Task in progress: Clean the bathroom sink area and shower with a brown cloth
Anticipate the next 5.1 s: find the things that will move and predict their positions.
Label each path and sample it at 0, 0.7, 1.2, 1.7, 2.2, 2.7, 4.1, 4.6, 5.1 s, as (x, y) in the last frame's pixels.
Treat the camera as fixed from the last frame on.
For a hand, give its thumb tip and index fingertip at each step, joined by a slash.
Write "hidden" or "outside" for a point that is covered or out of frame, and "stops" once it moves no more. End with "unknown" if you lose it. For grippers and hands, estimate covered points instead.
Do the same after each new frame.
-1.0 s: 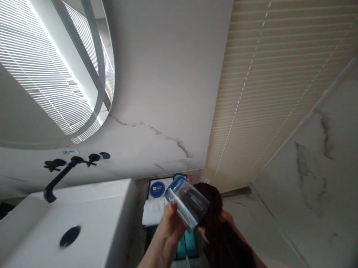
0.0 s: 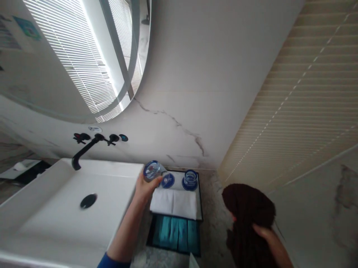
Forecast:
dark brown cloth: (249, 220) (173, 169) (172, 168) (183, 158) (235, 200) (244, 223) (226, 233) stops
clear blue-tinted glass: (166, 210) (126, 233) (130, 219) (135, 188) (169, 174) (167, 176) stops
small white towel: (162, 202) (162, 202) (162, 202) (162, 202) (162, 202) (162, 202) (163, 201) (167, 226) (165, 264)
right hand: (250, 220)/(232, 212) (168, 181)/(167, 182) (167, 177)/(166, 178) (178, 167)/(179, 169) (241, 201)/(227, 188) (246, 224)/(238, 206) (195, 218)/(191, 211) (181, 228)/(175, 222) (186, 250)/(180, 245)

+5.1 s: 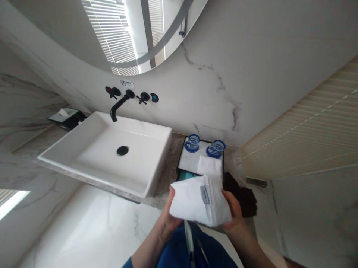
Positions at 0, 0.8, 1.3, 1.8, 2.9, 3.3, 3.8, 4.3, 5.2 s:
dark brown cloth: (242, 196) (242, 196) (242, 196) (232, 182) (234, 173) stops
small white towel: (199, 200) (174, 248) (178, 247) outside hidden (229, 229) (206, 203) (205, 202) (204, 216)
black drawer with teal packets: (187, 177) (187, 177) (187, 177) (187, 177) (207, 201) (205, 198) stops
left hand: (171, 187)/(189, 189) (169, 231)/(170, 228) (166, 224)/(165, 219) (182, 248)/(174, 243) unknown
right hand: (214, 196)/(205, 192) (203, 230)/(199, 224) (223, 208)/(220, 206) (239, 188)/(237, 180) (217, 218)/(201, 213) (257, 212)/(244, 195) (224, 196)/(221, 186) (227, 199)/(224, 190) (243, 239)/(237, 234)

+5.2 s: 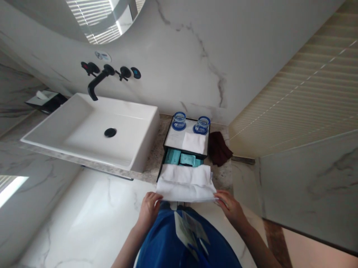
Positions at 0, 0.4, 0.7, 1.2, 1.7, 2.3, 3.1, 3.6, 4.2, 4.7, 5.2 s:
small white towel: (186, 184) (187, 184) (187, 181) (188, 174) (188, 175) (173, 192) (204, 176) (194, 178) (215, 180) (216, 180) (219, 180)
left hand: (159, 200)/(163, 200) (160, 199)/(164, 200) (159, 193)/(162, 192) (166, 164)/(168, 163) (170, 169)/(174, 164) (142, 163)/(168, 157) unknown
right hand: (219, 199)/(214, 196) (219, 199)/(215, 199) (220, 195)/(215, 193) (210, 164)/(208, 162) (204, 169)/(206, 170) (186, 234)/(186, 238) (226, 162)/(222, 156) (219, 168)/(218, 165) (225, 172)/(224, 169) (231, 175)/(230, 171) (232, 173)/(230, 170)

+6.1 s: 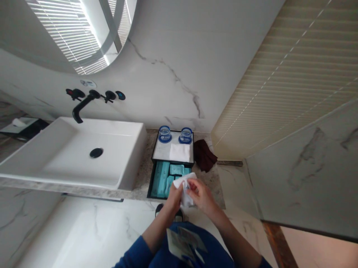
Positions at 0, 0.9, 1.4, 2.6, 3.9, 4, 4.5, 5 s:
dark brown cloth: (204, 156) (204, 156) (204, 156) (204, 156) (160, 153) (161, 152) (159, 152) (203, 158)
small white towel: (186, 188) (183, 187) (157, 156) (145, 174) (152, 184) stops
small white towel: (180, 152) (180, 152) (180, 152) (168, 183) stops
right hand: (189, 190)/(188, 181) (190, 179)/(187, 173) (185, 156)/(190, 150) (186, 175)/(187, 168) (163, 156)/(155, 153) (166, 156)/(158, 153) (165, 157)/(157, 155) (202, 158)/(197, 158)

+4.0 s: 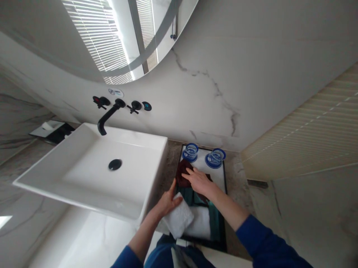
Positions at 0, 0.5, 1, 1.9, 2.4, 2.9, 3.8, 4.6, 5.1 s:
dark brown cloth: (188, 176) (186, 176) (241, 192) (244, 192) stops
small white towel: (178, 217) (177, 217) (178, 217) (188, 173) stops
small white towel: (199, 222) (199, 222) (199, 222) (199, 222) (199, 222) (199, 222) (208, 213) (271, 264) (283, 263)
left hand: (180, 198)/(177, 180) (181, 197)/(176, 179) (181, 196)/(175, 179) (179, 167)/(177, 163) (179, 184)/(181, 170) (181, 191)/(178, 178) (191, 208)/(196, 205) (217, 226)/(220, 215) (220, 234)/(208, 212)
right hand: (194, 181)/(183, 175) (192, 183)/(183, 177) (240, 190)/(231, 188) (198, 172)/(196, 164) (197, 178)/(198, 166) (208, 193)/(205, 186) (218, 235)/(215, 221) (302, 267)/(282, 239) outside/(356, 234)

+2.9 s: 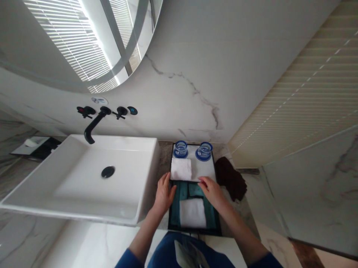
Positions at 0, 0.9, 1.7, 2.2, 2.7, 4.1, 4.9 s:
small white towel: (192, 213) (198, 202) (251, 232) (259, 229) (208, 227) (196, 212) (197, 210)
left hand: (174, 186)/(171, 175) (183, 200)/(188, 197) (205, 210)/(210, 202) (208, 217)/(199, 201) (179, 245)/(170, 220) (171, 193)/(170, 200) (166, 191)/(167, 195)
right hand: (199, 184)/(196, 179) (208, 219)/(205, 208) (274, 229)/(258, 211) (316, 221)/(314, 194) (241, 228)/(229, 204) (219, 188)/(226, 194) (219, 186)/(222, 190)

